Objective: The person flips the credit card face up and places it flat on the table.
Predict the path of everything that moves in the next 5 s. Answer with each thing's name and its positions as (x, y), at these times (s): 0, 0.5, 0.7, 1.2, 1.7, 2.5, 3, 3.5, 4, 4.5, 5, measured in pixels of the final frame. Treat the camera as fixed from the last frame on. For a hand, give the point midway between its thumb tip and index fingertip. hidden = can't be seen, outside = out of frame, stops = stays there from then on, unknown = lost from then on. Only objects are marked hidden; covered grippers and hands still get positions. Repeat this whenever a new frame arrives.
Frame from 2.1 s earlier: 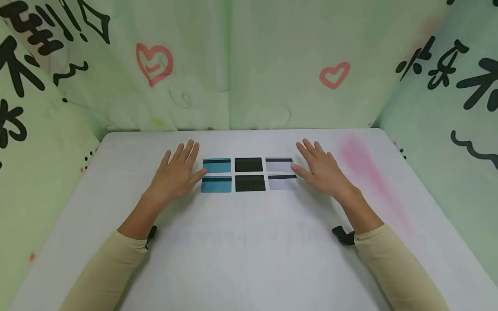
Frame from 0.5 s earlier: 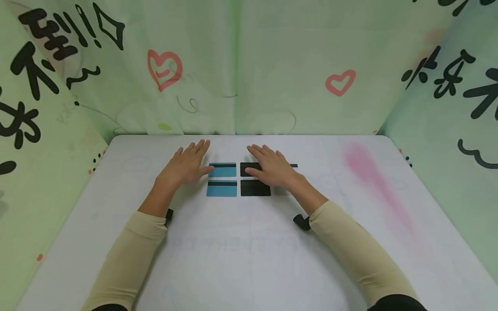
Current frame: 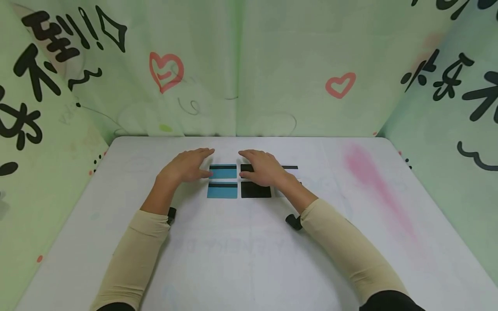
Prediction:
right hand: (247, 163) (244, 166) (243, 166) (239, 167) stops

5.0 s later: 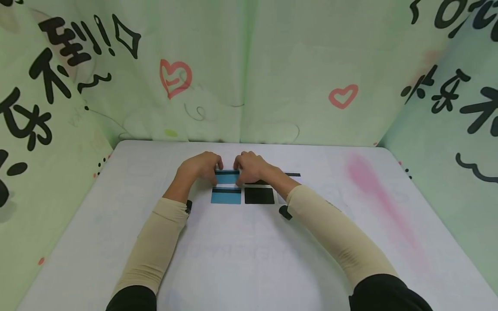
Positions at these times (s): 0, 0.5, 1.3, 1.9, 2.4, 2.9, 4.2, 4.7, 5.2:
blue credit card: (227, 177) (228, 177) (227, 177) (229, 175) (228, 171) (229, 169) (241, 166) stops
left hand: (226, 176) (226, 176) (226, 176) (229, 175) (228, 171) (229, 170) stops
right hand: (242, 176) (244, 176) (243, 177) (245, 175) (245, 172) (246, 169) (252, 160) (251, 161) (247, 163)

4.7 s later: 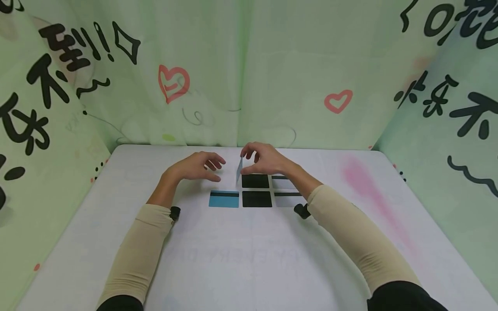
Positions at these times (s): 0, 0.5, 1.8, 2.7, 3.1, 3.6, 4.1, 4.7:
blue credit card: (239, 172) (238, 172) (237, 171) (234, 171) (233, 173) (232, 174) stops
right hand: (248, 164) (245, 166) (242, 173) stops

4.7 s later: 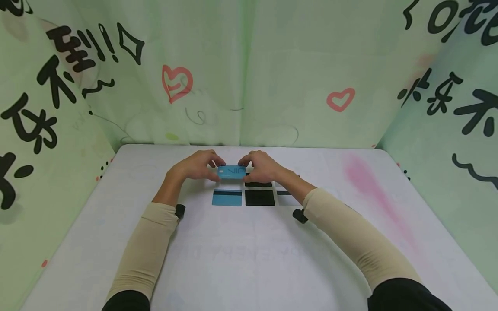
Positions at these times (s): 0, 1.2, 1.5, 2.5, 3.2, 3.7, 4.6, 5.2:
left hand: (230, 172) (226, 175) (226, 177) (227, 178) (227, 177) (226, 177) (228, 182) (226, 192)
right hand: (247, 172) (244, 176) (244, 177) (245, 178) (244, 177) (245, 177) (249, 181) (246, 190)

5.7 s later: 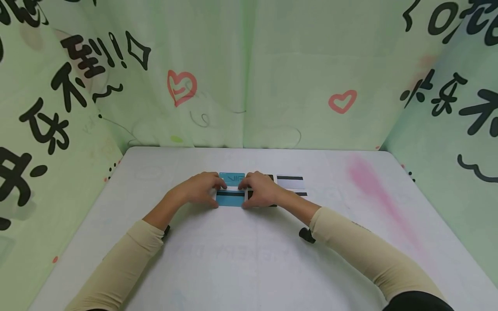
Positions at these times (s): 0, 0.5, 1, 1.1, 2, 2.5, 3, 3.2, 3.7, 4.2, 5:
blue credit card: (230, 199) (230, 198) (230, 199) (230, 198) (231, 193) (233, 190) (235, 190) (236, 190) (241, 191) (244, 190) (246, 191)
left hand: (230, 197) (230, 198) (230, 198) (230, 197) (230, 191) (230, 188) (231, 186) (231, 185) stops
right hand: (247, 197) (247, 198) (247, 198) (247, 198) (250, 193) (251, 190) (253, 189) (255, 189) (256, 185) (255, 183) (251, 181)

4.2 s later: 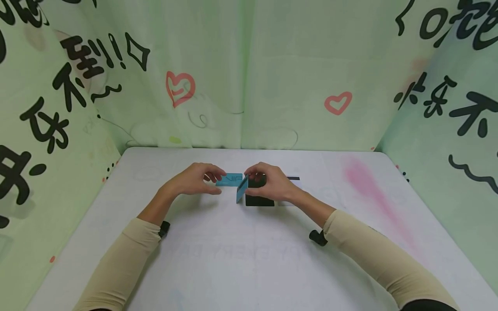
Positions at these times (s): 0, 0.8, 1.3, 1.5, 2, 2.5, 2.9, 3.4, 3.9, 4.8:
blue credit card: (242, 190) (243, 190) (241, 189) (240, 189) (240, 189) (238, 189) (234, 188) (234, 189) (232, 189) (229, 192)
right hand: (253, 183) (249, 181) (246, 185) (245, 187) (246, 190) stops

